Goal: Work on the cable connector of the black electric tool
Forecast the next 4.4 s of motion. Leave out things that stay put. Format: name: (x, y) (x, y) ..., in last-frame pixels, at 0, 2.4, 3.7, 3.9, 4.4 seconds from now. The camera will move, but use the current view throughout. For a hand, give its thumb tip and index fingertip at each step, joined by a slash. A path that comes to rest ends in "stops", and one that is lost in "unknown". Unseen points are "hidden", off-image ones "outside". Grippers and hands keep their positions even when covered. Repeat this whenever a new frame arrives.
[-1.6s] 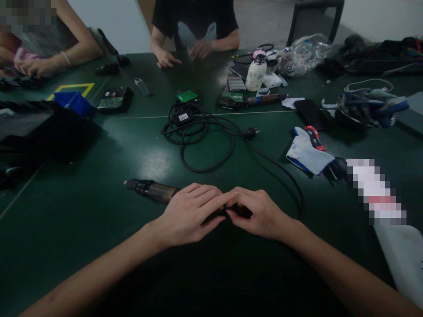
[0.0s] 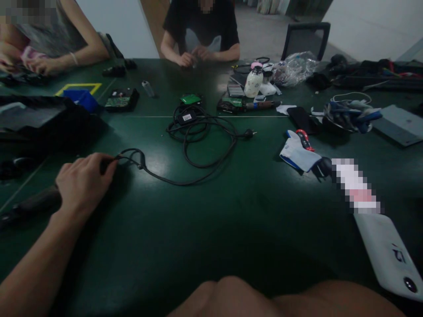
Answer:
black electric screwdriver: (48, 202) (76, 194) (175, 187) (175, 187) (166, 188)
black power cable with connector: (141, 161) (172, 184) (249, 223) (244, 226) (244, 198)
left hand: (118, 162)/(111, 160) (143, 179)/(139, 172) (223, 206)/(223, 193) (224, 209)/(222, 195) (220, 198)/(215, 184)

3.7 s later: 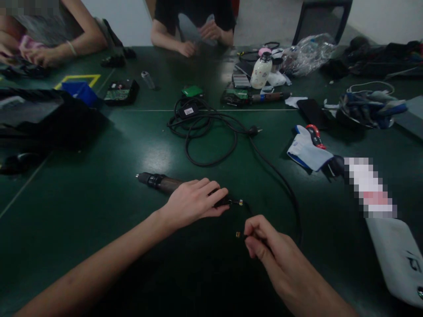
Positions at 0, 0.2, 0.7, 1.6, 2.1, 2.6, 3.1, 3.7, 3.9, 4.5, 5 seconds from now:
black electric screwdriver: (176, 187) (175, 186) (167, 188) (172, 185) (172, 186) (171, 187) (170, 187) (171, 187) (171, 187) (175, 187) (175, 186)
black power cable with connector: (252, 226) (246, 230) (247, 199) (250, 189) (248, 193) (248, 193) (245, 201) stops
left hand: (225, 207)/(225, 193) (226, 210)/(224, 195) (222, 198)/(217, 183) (220, 190)/(224, 182) (221, 194)/(224, 188) (221, 195)/(225, 186) (219, 198)/(225, 190) (220, 198)/(226, 190) (220, 198)/(225, 190) (221, 200)/(232, 191) (222, 198)/(231, 186)
right hand: (248, 236)/(243, 243) (232, 250)/(225, 251) (239, 199)/(234, 197) (235, 186)/(232, 184) (236, 190)/(232, 191) (235, 192)/(229, 190) (232, 198)/(229, 197) stops

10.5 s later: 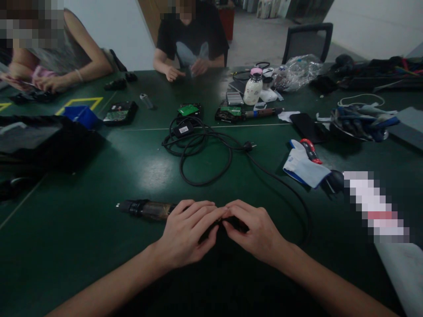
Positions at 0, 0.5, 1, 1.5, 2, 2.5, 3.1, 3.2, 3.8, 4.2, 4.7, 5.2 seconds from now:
left hand: (216, 223)/(225, 210) (215, 221)/(225, 210) (214, 221)/(225, 207) (216, 219)/(225, 204) (214, 220)/(225, 203) (216, 219)/(224, 197) (214, 220)/(224, 201) (215, 220)/(224, 201) (215, 220)/(226, 200) stops

